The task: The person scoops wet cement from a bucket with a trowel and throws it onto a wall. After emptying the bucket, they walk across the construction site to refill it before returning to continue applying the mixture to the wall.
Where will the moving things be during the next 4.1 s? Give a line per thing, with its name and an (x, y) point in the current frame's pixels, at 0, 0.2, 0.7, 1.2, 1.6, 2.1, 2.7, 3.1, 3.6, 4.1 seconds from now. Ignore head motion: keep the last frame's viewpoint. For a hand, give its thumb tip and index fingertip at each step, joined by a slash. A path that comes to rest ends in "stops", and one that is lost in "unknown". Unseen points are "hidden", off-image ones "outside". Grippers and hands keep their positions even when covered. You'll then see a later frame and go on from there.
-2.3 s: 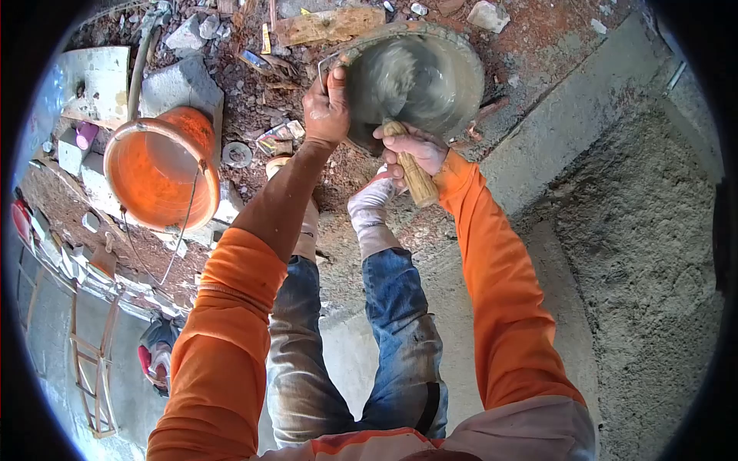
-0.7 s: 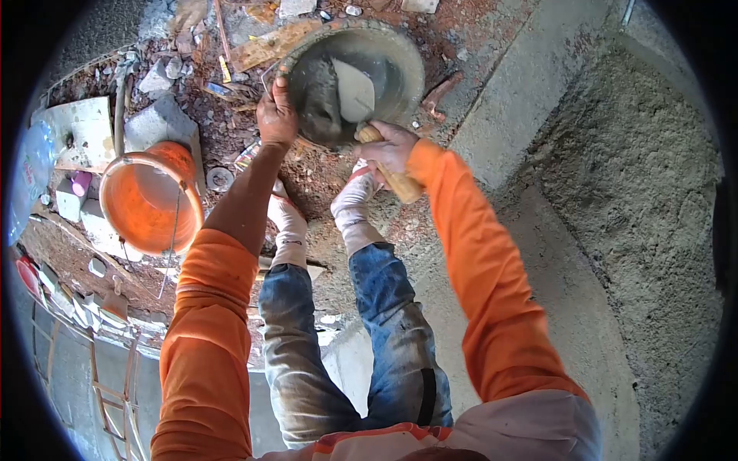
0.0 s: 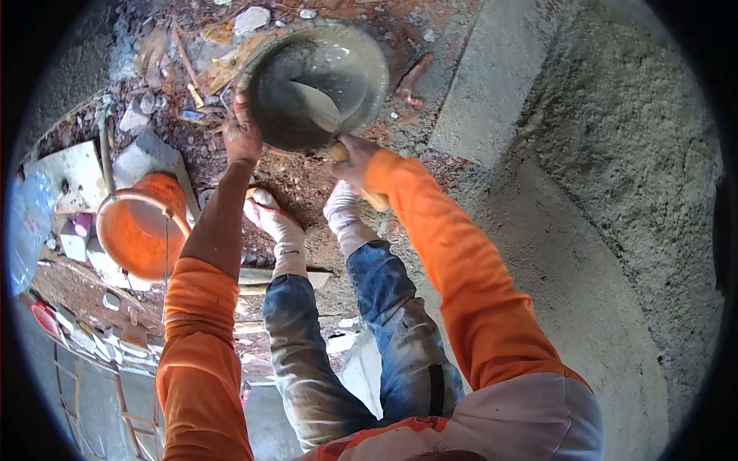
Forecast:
cement-coated bucket: (311, 86) (315, 88) (327, 110) (367, 104) (403, 119) (375, 111) (368, 110) stops
trowel with wooden handle: (332, 133) (403, 110) (463, 79) (487, 132) (425, 126) (406, 140) (586, 318) (627, 395) (530, 207) (365, 130)
left hand: (240, 99)/(237, 96) (244, 95)/(243, 92) (258, 134)/(259, 129) (309, 121)/(309, 112) (364, 133)/(352, 133) (332, 125)/(315, 122) (216, 306)/(212, 293) (277, 426)/(265, 401) (272, 352)/(233, 331) (232, 338)/(203, 309)
right hand: (334, 166)/(342, 141) (390, 159)/(402, 131) (419, 91)/(422, 88) (471, 170)/(481, 153) (424, 149)/(427, 138) (413, 174)/(420, 156) (556, 348)/(565, 331) (613, 413)/(609, 402) (511, 254)/(521, 232) (376, 164)/(380, 158)

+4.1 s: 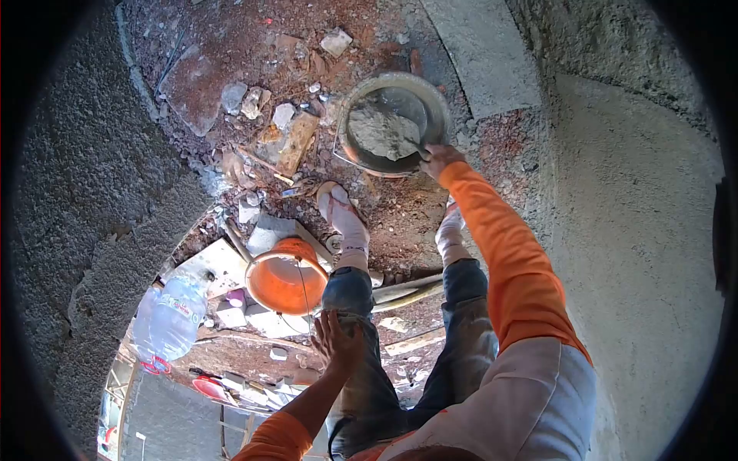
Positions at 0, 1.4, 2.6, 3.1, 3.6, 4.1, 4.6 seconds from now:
cement-coated bucket: (394, 123) (394, 123) (405, 145) (374, 187) (404, 298) hidden outside
trowel with wooden handle: (401, 141) (540, 129) (487, 116) hidden (630, 362) (651, 280) hidden
left hand: (356, 327)/(331, 311) (322, 148)/(307, 153) (374, 158)/(371, 161) (334, 261)/(331, 245) (245, 407)/(243, 368) unknown
right hand: (423, 159)/(426, 153) (557, 169)/(556, 157) (514, 143)/(519, 130) unknown

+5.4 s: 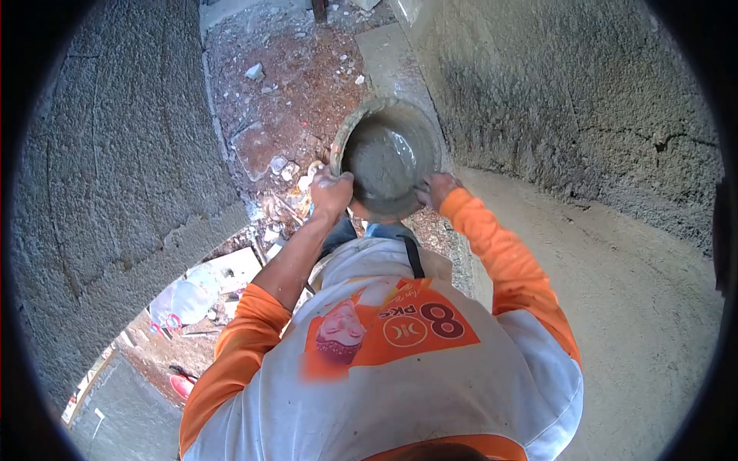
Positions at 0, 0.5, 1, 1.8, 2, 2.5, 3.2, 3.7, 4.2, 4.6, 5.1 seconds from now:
cement-coated bucket: (385, 159) (365, 157) (361, 141) (349, 83) (340, 77) (320, 58) (297, 9) (309, 16) (338, 4) outside (320, 11)
trowel with wooden handle: (404, 184) (399, 150) (547, 108) (377, 115) (368, 94) (559, 48) (339, 69) (327, 27) (485, 4) (384, 61) (356, 29)
left hand: (346, 174)/(340, 173) (332, 178)/(332, 182) (328, 170)/(325, 175) (318, 116)/(316, 113) (309, 112)/(307, 114) (292, 98)/(288, 101) (285, 46)/(284, 46) (286, 56)/(284, 63) (309, 43)/(302, 50) (333, 15)/(329, 17) (295, 47)/(291, 49)
right hand: (420, 191)/(423, 181) (423, 170)/(433, 165) (526, 133)/(525, 135) (398, 134)/(410, 131) (390, 115)/(401, 109) (536, 61)/(539, 72) (349, 84)/(359, 82) (357, 34)/(367, 36) (483, 23)/(482, 27) (388, 69)/(394, 64) (364, 43)/(375, 47)

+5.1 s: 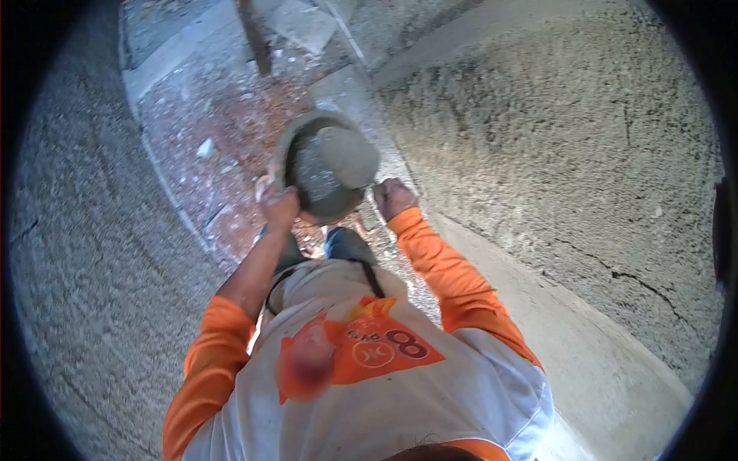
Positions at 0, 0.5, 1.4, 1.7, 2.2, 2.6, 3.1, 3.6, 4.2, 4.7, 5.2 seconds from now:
cement-coated bucket: (323, 167) (288, 166) (284, 149) (297, 154) (309, 160) (303, 172) (271, 172) (300, 130) (307, 174) (337, 178) (353, 187)
trowel with wooden handle: (357, 165) (490, 107) (303, 177) (320, 164) (535, 100) (390, 100) (480, 74) (448, 101) (319, 193) (348, 190) (425, 192)
left hand: (288, 189)/(281, 187) (260, 194)/(256, 194) (244, 156)/(241, 142) (257, 165)/(249, 157) (277, 187)/(272, 185) (272, 203)/(259, 199) (238, 195)/(236, 191) (252, 141)/(252, 131) (277, 169)/(278, 153) (295, 181)/(290, 169) (318, 208)/(309, 199)
right hand: (373, 190)/(383, 190) (477, 123)/(479, 128) (313, 207)/(322, 193) (334, 192)/(350, 189) (519, 119)/(517, 124) (397, 113)/(408, 112) (484, 93)/(499, 99) (422, 185)/(442, 159) (333, 215)/(340, 209) (363, 223)/(373, 211) (461, 219)/(464, 211)

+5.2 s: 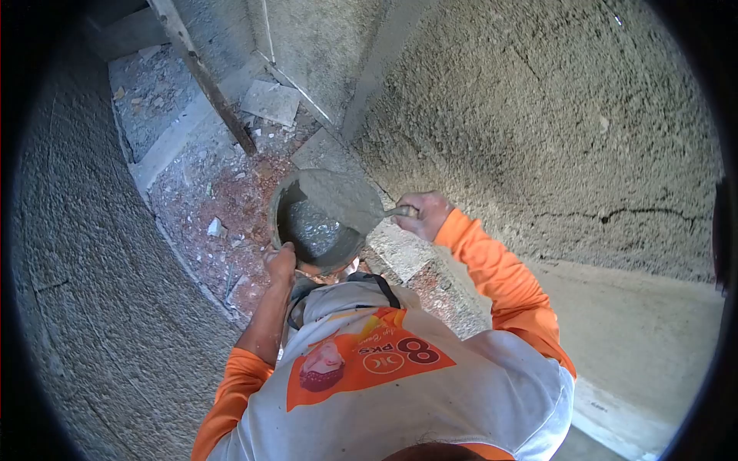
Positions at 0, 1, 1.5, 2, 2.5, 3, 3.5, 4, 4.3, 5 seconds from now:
cement-coated bucket: (318, 224) (284, 246) (288, 247) (309, 243) (380, 260) (365, 258) (354, 263) (360, 276) (354, 288) (382, 297)
trowel with wooden handle: (360, 205) (317, 257) (312, 249) (521, 127) (390, 237) (380, 254) (529, 165) (404, 244) (362, 294) (465, 236)
left hand: (292, 246)/(286, 242) (267, 255)/(261, 237) (260, 259)/(259, 254) (284, 266)/(278, 260) (371, 272)/(358, 254) (336, 281)/(331, 273) (329, 286)/(320, 279) (353, 291)/(349, 270) (325, 295)/(323, 279) (360, 319)/(353, 312)
right hand: (399, 218)/(402, 211) (332, 258)/(332, 249) (338, 268)/(348, 258) (515, 143)/(511, 151) (411, 240)/(409, 233) (408, 266)/(414, 256) (526, 194)/(526, 192) (414, 263)/(416, 252) (375, 313)/(379, 301) (492, 251)/(486, 251)

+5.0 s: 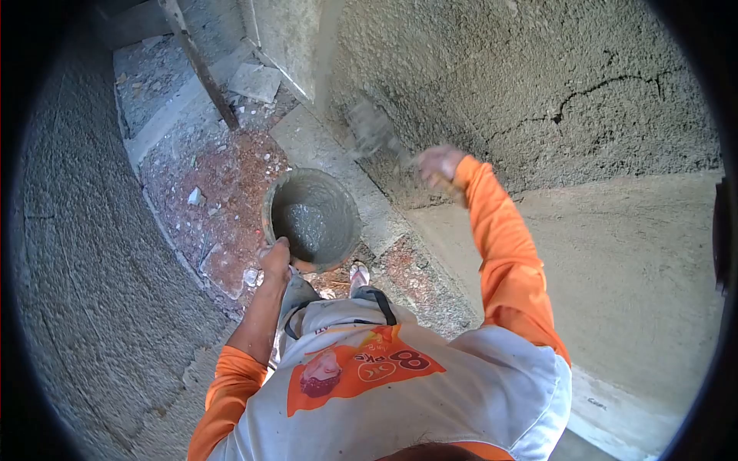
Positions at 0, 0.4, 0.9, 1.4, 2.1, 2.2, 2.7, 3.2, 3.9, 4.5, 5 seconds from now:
cement-coated bucket: (311, 219) (352, 226) (373, 254) (362, 261) (341, 266) (341, 266) (342, 263) (349, 263) (393, 266) (365, 275) (410, 272)
trowel with wooden handle: (390, 143) (428, 199) (393, 216) (360, 267) (422, 191) (482, 142) (386, 217) (361, 255) (402, 265) (474, 200) (433, 224)
left hand: (286, 240)/(281, 234) (328, 247)/(320, 239) (351, 269)/(340, 249) (334, 278)/(327, 262) (320, 293)/(312, 287) (321, 293)/(314, 287) (331, 280)/(327, 262) (321, 278)/(321, 257) (365, 284)/(361, 269) (346, 300)/(338, 292) (392, 286)/(380, 269)
right hand: (423, 157)/(420, 163) (454, 213)/(450, 210) (419, 230)/(414, 220) (383, 280)/(383, 266) (444, 205)/(441, 205) (479, 168)/(479, 172) (404, 242)/(400, 229) (389, 262)/(377, 248) (423, 281)/(430, 273) (490, 218)/(489, 220) (454, 253)/(449, 243)

